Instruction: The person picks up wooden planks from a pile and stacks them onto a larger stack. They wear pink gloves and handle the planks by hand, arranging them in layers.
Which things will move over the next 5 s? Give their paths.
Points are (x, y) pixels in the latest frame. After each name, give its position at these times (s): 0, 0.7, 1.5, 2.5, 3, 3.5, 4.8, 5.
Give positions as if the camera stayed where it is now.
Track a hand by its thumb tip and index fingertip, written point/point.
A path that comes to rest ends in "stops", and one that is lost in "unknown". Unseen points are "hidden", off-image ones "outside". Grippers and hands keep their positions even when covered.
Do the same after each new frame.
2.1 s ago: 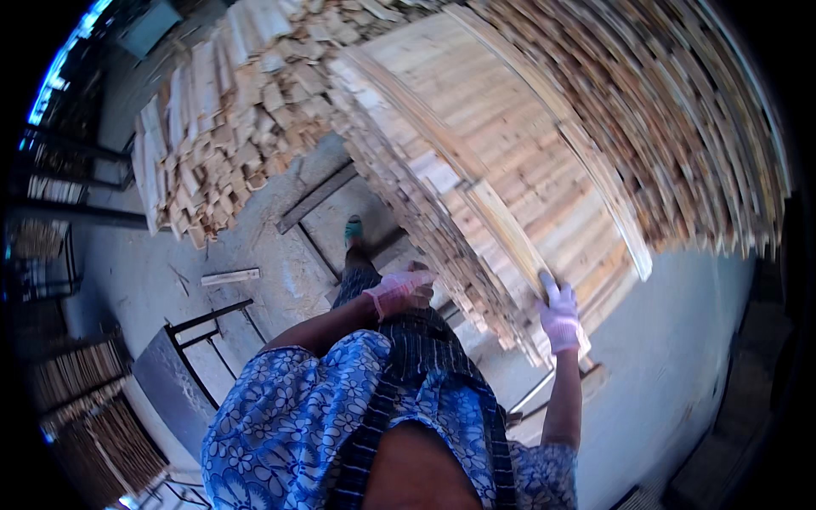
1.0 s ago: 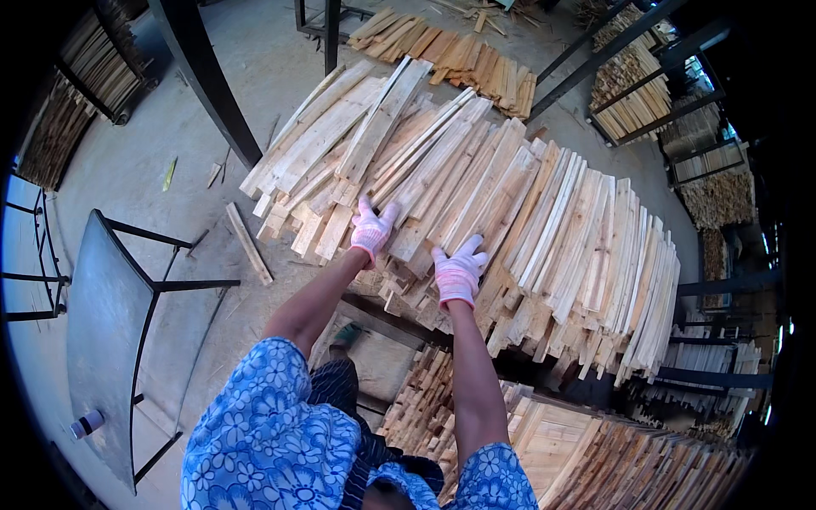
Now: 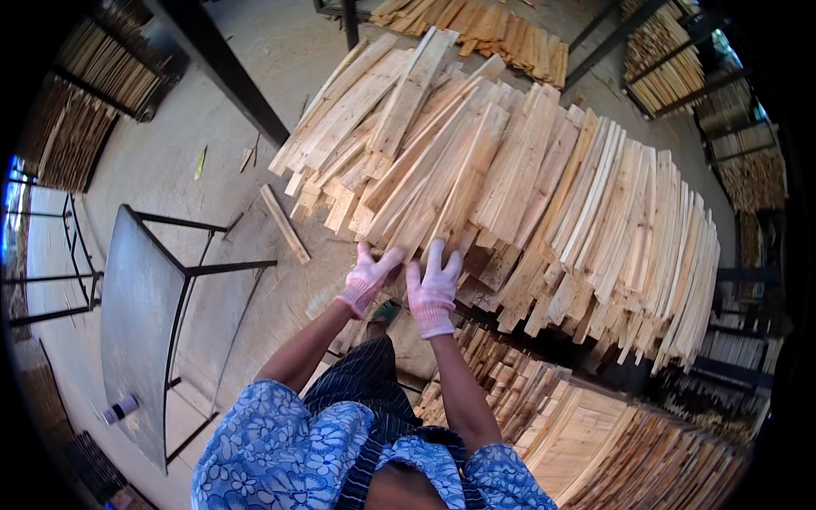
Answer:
pale wooden plank: hidden hidden hidden outside outside (564, 477) (606, 410) (604, 408)
orange-tinted wooden plank: hidden hidden hidden outside outside outside (588, 447) (594, 432)
bundle of wooden planks: (440, 172) (443, 222) (419, 275) hidden hidden hidden hidden hidden
left hand: (401, 253)/(371, 244) (384, 233)/(380, 228) (356, 235)/(373, 228) outside/(520, 492) (498, 508)/(532, 494) (554, 464)/(577, 441) (598, 398)/(602, 378) (590, 395)/(588, 385)
right hand: (413, 265)/(441, 242) (424, 276)/(417, 262) (434, 323)/(461, 293) outside outside outside (570, 435)/(579, 442) (576, 408)/(586, 413)

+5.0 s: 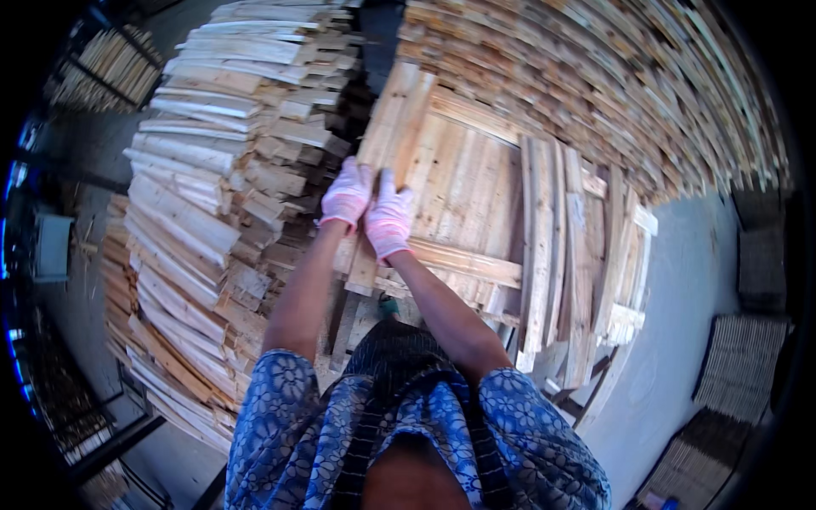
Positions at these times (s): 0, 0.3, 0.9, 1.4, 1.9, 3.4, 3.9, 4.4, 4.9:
long knotty wooden plank: (538, 242) (538, 242) (492, 211) (453, 199) (457, 194) (431, 177) (406, 185) stops
light wooden plank: (576, 261) (581, 233) (594, 250) (531, 222) (434, 195) stops
narrow wooden plank: hidden hidden (609, 234) (609, 234) (570, 229) (532, 217) (453, 201) (462, 203) (462, 203)
brownish wooden plank: hidden hidden hidden hidden (616, 255) (616, 255) (616, 255) (628, 274) (640, 268)
left hand: (365, 171)/(360, 170) (437, 192)/(425, 161) (493, 161)/(469, 149) (406, 140)/(385, 119) (466, 200)/(442, 188) (437, 179)/(418, 148) (331, 196)/(333, 174) (379, 306)/(399, 259) (367, 306)/(389, 255)
right hand: (377, 195)/(388, 171) (558, 226)/(583, 211) (560, 197)/(577, 181) (512, 180)/(530, 160) (556, 216)/(577, 197) (516, 207)/(533, 189) (442, 192)/(465, 170) (594, 253)/(601, 233) (612, 253)/(630, 233)

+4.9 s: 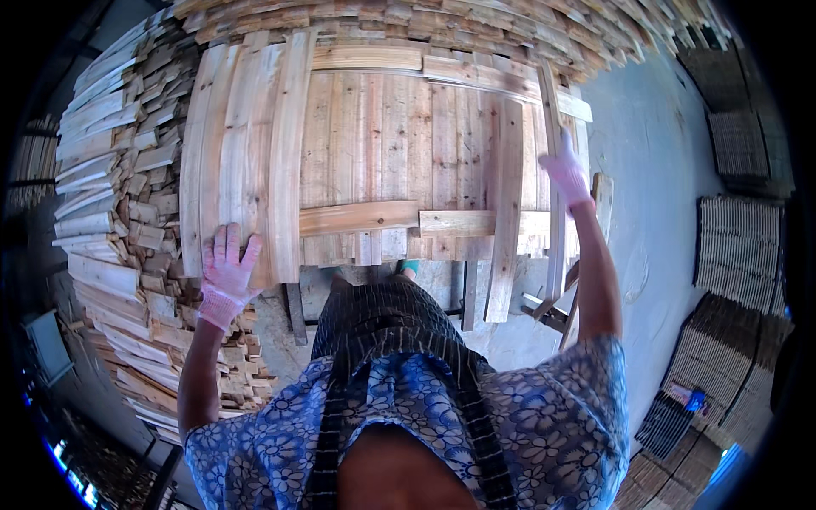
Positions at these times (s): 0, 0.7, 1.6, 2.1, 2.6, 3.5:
brownish wooden plank: (556, 178) (243, 201) (318, 186) hidden hidden hidden
left hand: (258, 289)/(254, 235) (275, 272)/(269, 225) (214, 235)/(182, 232) (258, 411)/(256, 415) (228, 432)/(237, 432) (202, 421)/(213, 424)
right hand: (538, 161)/(560, 132) (340, 125)/(362, 88) (369, 95)/(372, 71) (257, 378)/(245, 376) (174, 415)/(160, 382) (184, 410)/(171, 379)

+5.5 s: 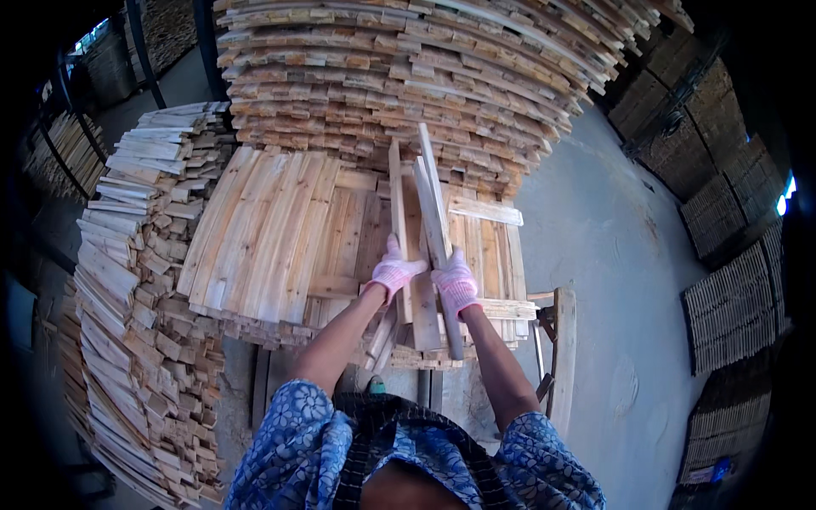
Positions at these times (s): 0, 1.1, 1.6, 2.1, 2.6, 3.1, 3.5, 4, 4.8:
whitish wooden plank: (400, 229) (332, 220) (324, 228) (324, 236) stops
yellowish wooden plank: (430, 249) (375, 221) (347, 238) (341, 236) stops
pale wooden plank: hidden (435, 255) (435, 255) (453, 231) (508, 254) (468, 252) (343, 233) (354, 209) (354, 209)
knotty wooden plank: hidden hidden hidden hidden (446, 273) (268, 240) (277, 244) (303, 240) (386, 237)
slim wooden plank: hidden hidden hidden hidden (471, 267) (471, 267) (471, 267) (482, 279) (410, 252)
left hand: (421, 262)/(390, 239) (331, 273)/(319, 240) (322, 269)/(322, 243) (382, 285)/(380, 261) (454, 281)/(429, 268) (266, 261)/(253, 236) (266, 261)/(258, 235) (313, 243)/(300, 212) (396, 245)/(388, 220)
right hand: (435, 272)/(453, 249) (364, 257)/(395, 239) (344, 253)/(362, 240) (455, 261)/(478, 235) (502, 288)/(520, 258) (462, 275)/(482, 243) (350, 250)/(374, 225) (469, 270)/(484, 245) (410, 234)/(428, 220)

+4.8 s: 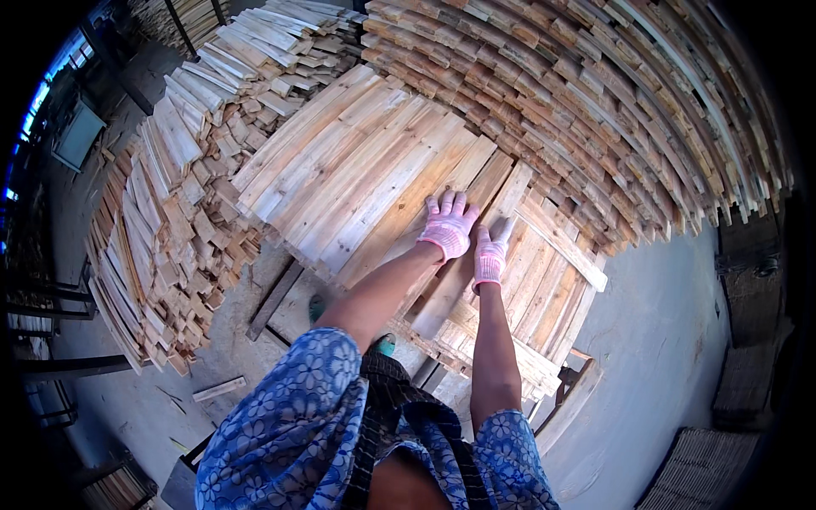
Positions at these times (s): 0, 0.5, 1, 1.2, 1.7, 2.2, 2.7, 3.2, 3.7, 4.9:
knotty wooden plank: (462, 223) (461, 225) (421, 248) hidden hidden hidden hidden hidden hidden hidden
flat tan wooden slat: hidden hidden hidden hidden (130, 223) (127, 246) (174, 297) (334, 185) (365, 142) (412, 105)
few thin wooden slats: hidden hidden (129, 263) (129, 263) (128, 258) (123, 278) (174, 308) (244, 260) (285, 246) (280, 252)
left hand: (468, 235)/(472, 205) (440, 300)/(442, 251) (383, 259)/(386, 233) (228, 266)/(224, 255) (156, 281)/(136, 280) (144, 289)/(150, 292) (161, 298)/(176, 290) (248, 248)/(250, 245) (303, 239)/(298, 239) (318, 265)/(310, 248)
right hand: (488, 230)/(512, 224) (485, 220)/(487, 223) (467, 197)/(485, 185) (393, 204)/(402, 182) (156, 243)/(150, 223) (146, 257)/(146, 238) (195, 329)/(198, 292) (395, 263)/(394, 219) (418, 200)/(422, 165) (282, 140)/(299, 139)

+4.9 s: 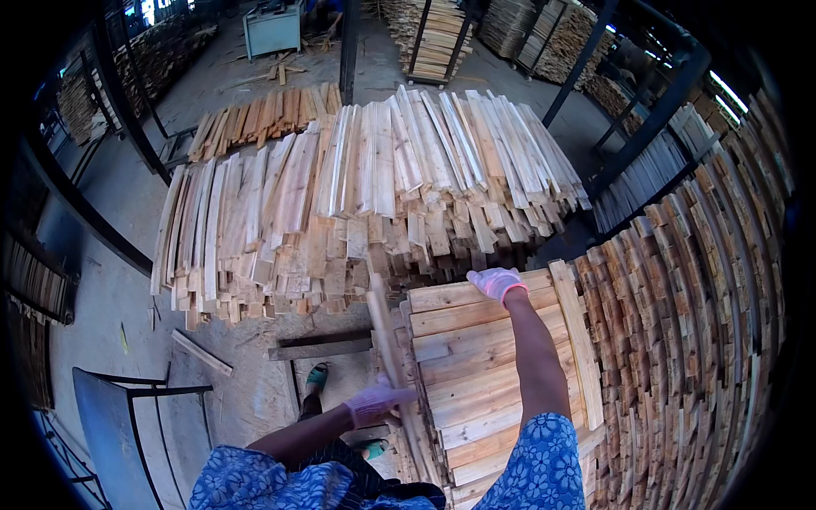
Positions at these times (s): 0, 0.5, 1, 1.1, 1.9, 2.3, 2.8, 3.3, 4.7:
few thin wooden slats: (395, 370) (424, 374) (461, 370) (466, 372) (445, 367) hidden hidden hidden hidden
bundle of pale wooden planks: hidden hidden hidden hidden (201, 231) (201, 231) (206, 230) (208, 232) (211, 276)
left hand: (415, 406)/(416, 381) (437, 397)/(425, 375) (467, 392)/(461, 378) (469, 389)/(454, 357) (285, 351)/(280, 345) (159, 284)/(162, 295) (175, 260)/(184, 275) (181, 265)/(186, 281) (200, 308)/(200, 302)
right hand: (473, 277)/(481, 282) (479, 286)/(490, 275) (444, 447)/(478, 410) (466, 429)/(490, 399) (417, 410)/(429, 384) (229, 290)/(244, 273) (200, 268)/(224, 258) (208, 250)/(227, 233) (227, 298)/(242, 298)

